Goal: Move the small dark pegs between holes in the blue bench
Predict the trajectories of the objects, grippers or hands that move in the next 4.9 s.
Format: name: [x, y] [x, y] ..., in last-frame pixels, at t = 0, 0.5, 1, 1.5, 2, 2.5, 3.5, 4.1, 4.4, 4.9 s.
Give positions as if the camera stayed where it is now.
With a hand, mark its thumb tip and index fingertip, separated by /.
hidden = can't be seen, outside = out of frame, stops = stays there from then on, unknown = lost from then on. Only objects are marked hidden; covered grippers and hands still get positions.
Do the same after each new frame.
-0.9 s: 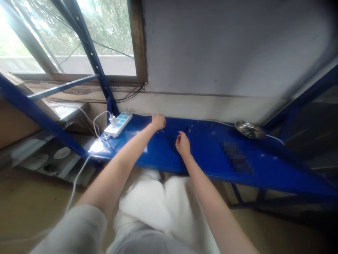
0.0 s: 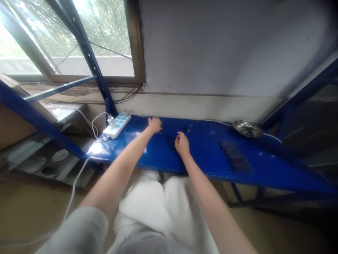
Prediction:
small dark peg: [185, 130] [185, 130] [183, 130] [181, 131] [165, 138] [166, 137] [168, 138] [168, 139] [167, 140] [169, 130]
thin translucent insert: [189, 129] [189, 129] [189, 129] [189, 129] [183, 131] [178, 133] [174, 138] hidden hidden hidden
left hand: [162, 129]/[162, 127] [180, 128]/[184, 124] [186, 135]/[188, 125] [181, 132]/[182, 132] [167, 138]/[165, 137] [164, 137]/[165, 136] [167, 138]/[167, 137] [167, 138]/[166, 138] [166, 138]/[165, 137] [164, 137]/[163, 136]
right hand: [177, 138]/[177, 132] [183, 138]/[183, 133] [189, 138]/[189, 135] [188, 138]/[187, 133] [183, 133]/[187, 129] [183, 134]/[182, 134] [179, 135]/[177, 134] [171, 139]/[171, 132] [170, 139]/[168, 137] [168, 131]/[169, 131]

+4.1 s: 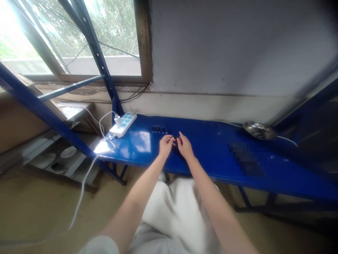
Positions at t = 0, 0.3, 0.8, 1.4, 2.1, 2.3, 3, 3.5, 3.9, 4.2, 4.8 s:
small dark peg: [175, 139] [174, 140] [176, 130] [172, 132] [172, 131] [172, 131] [172, 131] [172, 132] [173, 132] [174, 141] [177, 141]
right hand: [178, 139]/[177, 132] [177, 139]/[175, 137] [175, 131]/[176, 131] [172, 136]/[174, 134] [182, 139]/[180, 139] [182, 139]/[180, 139] [179, 140]/[178, 139] [172, 135]/[173, 134] [173, 135]/[173, 136] [178, 139]/[176, 139] [181, 137]/[179, 143]

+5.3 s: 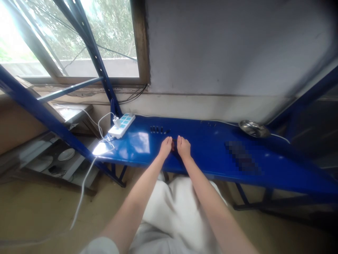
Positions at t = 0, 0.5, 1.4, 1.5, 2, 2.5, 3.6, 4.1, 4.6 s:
small dark peg: [174, 142] [174, 140] [173, 140] [172, 140] [171, 140] [177, 139] [188, 128] stops
left hand: [172, 137]/[173, 144] [172, 137]/[175, 137] [172, 137]/[172, 140] stops
right hand: [179, 138]/[176, 143] [183, 136]/[179, 142] [176, 138]/[176, 141] [174, 140]/[174, 142] [171, 142]/[171, 143] [177, 140]/[180, 141] [187, 129]/[189, 130] [188, 130]/[189, 130] [191, 131]/[190, 130]

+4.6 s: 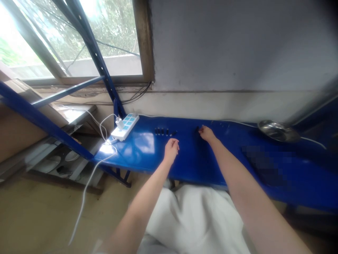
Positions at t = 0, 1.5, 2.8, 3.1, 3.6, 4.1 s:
small dark peg: [171, 133] hidden [179, 143] stops
right hand: [200, 132]/[199, 131] [182, 138]/[180, 135] [189, 140]/[186, 140] [186, 140]/[186, 148] [186, 140]/[186, 147] [184, 141]/[183, 147]

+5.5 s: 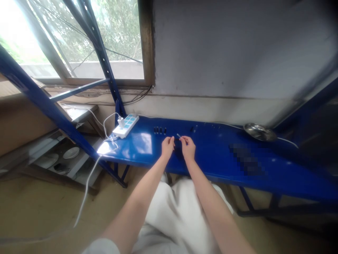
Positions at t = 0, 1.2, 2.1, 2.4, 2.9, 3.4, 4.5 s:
small dark peg: [173, 140] [173, 139] [192, 131] stops
small dark peg: [165, 131] [165, 131] [165, 131] [165, 131] [165, 131] [164, 131] [173, 142]
left hand: [174, 137]/[174, 143] [170, 137]/[171, 139] [173, 139]/[174, 140] [173, 140]/[174, 140] [172, 138]/[172, 136] [169, 134]/[165, 126] [172, 137]/[173, 139]
right hand: [183, 138]/[182, 138] [175, 140]/[176, 143] [191, 132]/[192, 134] [194, 135]/[194, 134] [195, 137]/[198, 136] [183, 137]/[180, 136] [178, 140]/[178, 146]

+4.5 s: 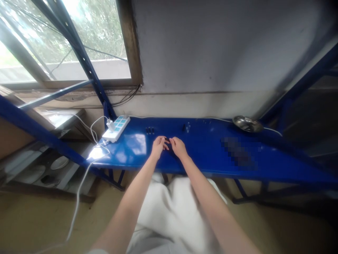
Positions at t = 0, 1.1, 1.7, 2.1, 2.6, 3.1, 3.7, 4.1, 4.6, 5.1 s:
small dark peg: [166, 142] [163, 140] [166, 142] [177, 136] [183, 131] stops
small dark peg: [153, 130] [153, 130] [153, 130] [153, 130] [153, 130] [153, 130] [153, 130] [153, 130] [152, 131] [160, 133]
left hand: [165, 137]/[166, 139] [162, 136]/[162, 138] [170, 143]/[169, 141] [181, 138]/[179, 139] [184, 133]/[183, 134] [185, 133]/[183, 134] [178, 136]/[177, 132] [160, 139]/[156, 129] [155, 133]/[151, 126] [158, 132]/[161, 131]
right hand: [171, 139]/[171, 145] [173, 139]/[171, 137] [190, 135]/[190, 135] [188, 134]/[189, 135] [189, 135]/[188, 135] [188, 135]/[188, 135] [190, 134]/[192, 132] [193, 132]/[194, 133] [175, 136]/[176, 137] [173, 137]/[174, 137]

